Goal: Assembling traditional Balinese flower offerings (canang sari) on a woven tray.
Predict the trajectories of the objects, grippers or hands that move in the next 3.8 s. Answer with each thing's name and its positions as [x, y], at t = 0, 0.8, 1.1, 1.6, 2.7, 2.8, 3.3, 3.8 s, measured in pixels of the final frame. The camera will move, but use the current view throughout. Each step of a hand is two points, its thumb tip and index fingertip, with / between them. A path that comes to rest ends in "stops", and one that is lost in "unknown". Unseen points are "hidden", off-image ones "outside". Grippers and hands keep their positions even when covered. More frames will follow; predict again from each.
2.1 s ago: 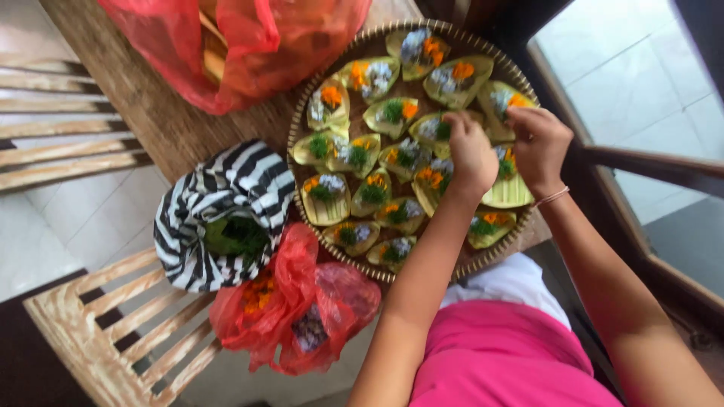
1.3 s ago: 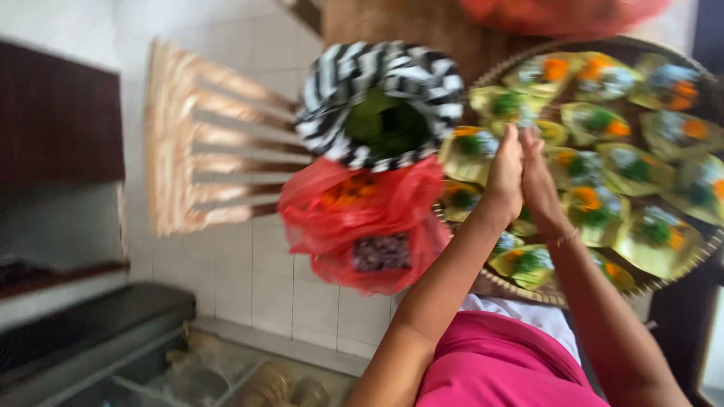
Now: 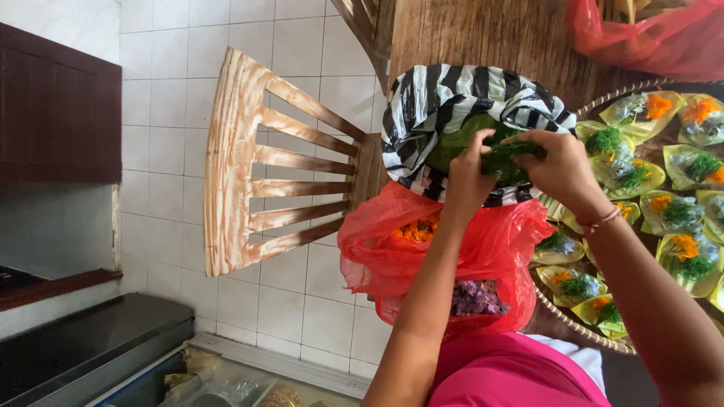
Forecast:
bunch of shredded green leaves: [506, 156] [650, 174] [666, 173] [612, 150] [689, 137] [710, 126] outside outside
left hand: [498, 168]/[492, 131] [628, 135]/[646, 143] [624, 142]/[647, 166] [587, 131]/[611, 141] [649, 112]/[670, 125] [639, 117]/[659, 126] [697, 121]/[686, 107] outside
right hand: [517, 160]/[510, 142] [674, 187]/[692, 168] [723, 187]/outside [721, 112]/[714, 106] outside outside outside outside

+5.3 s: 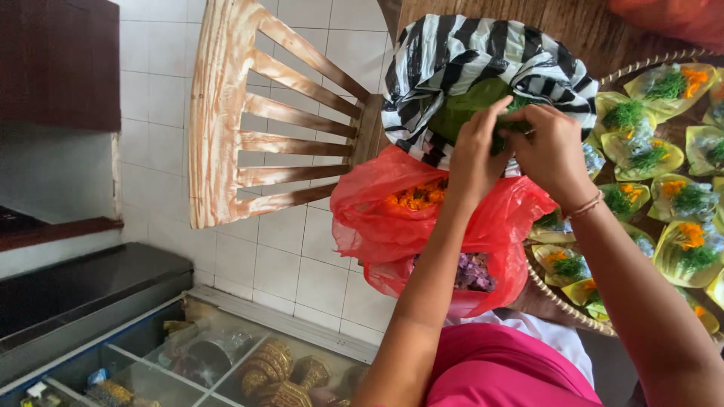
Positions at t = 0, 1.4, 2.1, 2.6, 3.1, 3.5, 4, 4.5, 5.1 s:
red plastic bag of leaf trays: [673, 17] [673, 17] [673, 17] outside outside outside outside outside outside
bunch of shredded green leaves: [511, 124] outside outside stops
left hand: [507, 143]/[506, 93] outside outside outside outside outside [511, 12]/outside [482, 65]/outside [514, 59]/[487, 31]
right hand: [509, 132]/[512, 119] outside outside outside outside outside [525, 26]/outside [512, 25]/[531, 3] outside

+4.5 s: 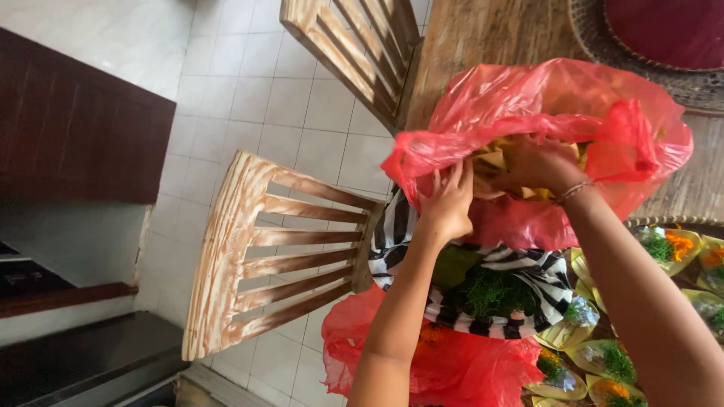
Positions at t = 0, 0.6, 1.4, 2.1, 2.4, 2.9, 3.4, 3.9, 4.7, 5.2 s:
red plastic bag of leaf trays: [543, 153] [548, 152] [523, 210] stops
pale palm-leaf tray: hidden hidden [586, 281] outside outside outside outside stops
left hand: [464, 228]/[469, 161] [489, 238]/[467, 205] [530, 343]/[537, 265] outside outside outside outside outside outside outside
right hand: [493, 193]/[512, 172] [485, 174]/[501, 145] [606, 340]/[604, 296] outside outside outside outside outside outside outside

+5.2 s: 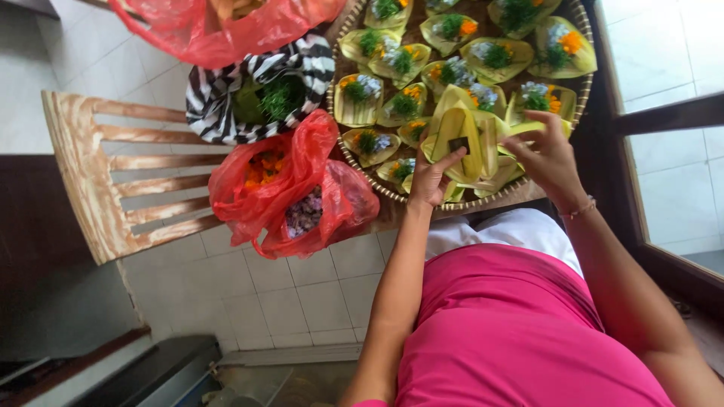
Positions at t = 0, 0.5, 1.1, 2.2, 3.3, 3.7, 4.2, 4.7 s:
red plastic bag of leaf trays: [226, 23] [226, 23] [226, 23] [226, 23] [226, 23] outside outside outside
palm-leaf tray: [458, 141] [434, 87] [395, 166] stops
palm-leaf tray: hidden [338, 129] [368, 131] [310, 123] [435, 141] stops
left hand: [462, 153]/[443, 123] [340, 138]/[334, 125] [362, 139]/[351, 128] [287, 134]/[290, 131] [390, 124]/[380, 101] outside [301, 60]/[303, 34] [297, 57]/[294, 36]
right hand: [505, 143]/[524, 116] [437, 113]/[436, 103] [391, 182]/[417, 170] [343, 130]/[340, 125] [413, 124]/[417, 106] [240, 7]/[228, 4] outside [294, 30]/outside

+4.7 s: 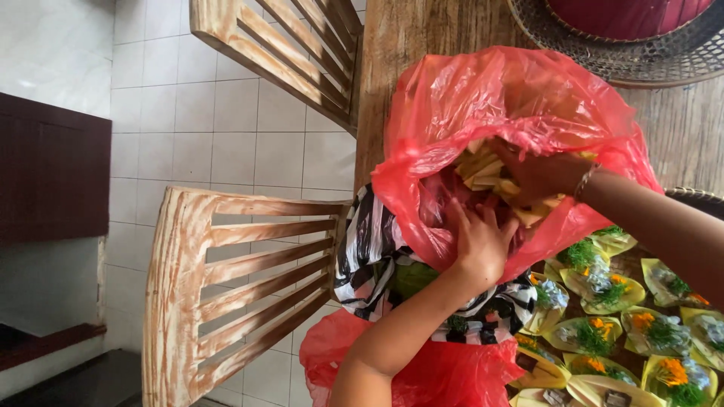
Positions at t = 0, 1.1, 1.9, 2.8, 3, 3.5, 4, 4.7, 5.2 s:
red plastic bag of leaf trays: [515, 158] [513, 168] [509, 219] stops
palm-leaf tray: hidden hidden outside outside outside outside outside [667, 397] [668, 397]
palm-leaf tray: hidden hidden [565, 398] outside outside [668, 387] [677, 386] [636, 386] outside
left hand: [500, 242]/[506, 216] [490, 193]/[447, 155] [549, 376]/[551, 349] outside/[650, 397] outside/[664, 397] [657, 395]/[656, 377] [670, 389]/[659, 365] [633, 395]/[629, 367] outside/[703, 392]
right hand: [515, 216]/[494, 143] [522, 160]/[514, 125] outside/[616, 379] outside outside outside outside outside outside

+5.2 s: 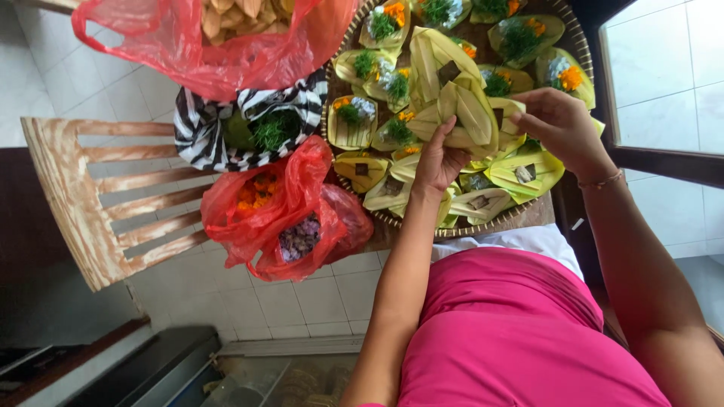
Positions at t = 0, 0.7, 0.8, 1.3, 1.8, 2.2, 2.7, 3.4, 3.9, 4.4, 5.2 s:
palm-leaf tray: [503, 119] [556, 76] [563, 70] stops
palm-leaf tray: hidden [473, 54] [493, 61] [512, 33] [493, 100] [497, 91] stops
palm-leaf tray: hidden [435, 62] [455, 64] [443, 53] [437, 65] [460, 66] [441, 103] [422, 93] stops
palm-leaf tray: hidden hidden hidden [405, 72] [399, 83] [405, 92] [377, 104] [387, 100] [411, 125] [407, 119] [407, 119]
palm-leaf tray: hidden hidden hidden hidden hidden hidden hidden [358, 118] [351, 101] [366, 81] hidden
palm-leaf tray: [462, 119] [467, 110] [473, 114] [435, 117] [424, 127] [419, 137] [390, 141] [368, 157] [362, 142] [363, 134] [350, 107]
left hand: [451, 120]/[460, 110] [461, 112]/[452, 100] [471, 119]/[467, 106] [425, 110]/[430, 105] [413, 121]/[404, 109] [414, 126]/[412, 112] [378, 136]/[374, 124] [361, 148]/[361, 136] [347, 134]/[353, 125] [355, 121]/[357, 112] [336, 94]/[341, 87]
right hand: [520, 116]/[517, 95] [569, 75]/[607, 51] [531, 70]/[562, 41] [523, 35]/[523, 31] [494, 95]/[494, 79] [474, 53]/[484, 38] [456, 94]/[478, 71] [402, 82]/[403, 78] [392, 107]/[384, 105] [378, 86]/[383, 79] [368, 87]/[352, 61]

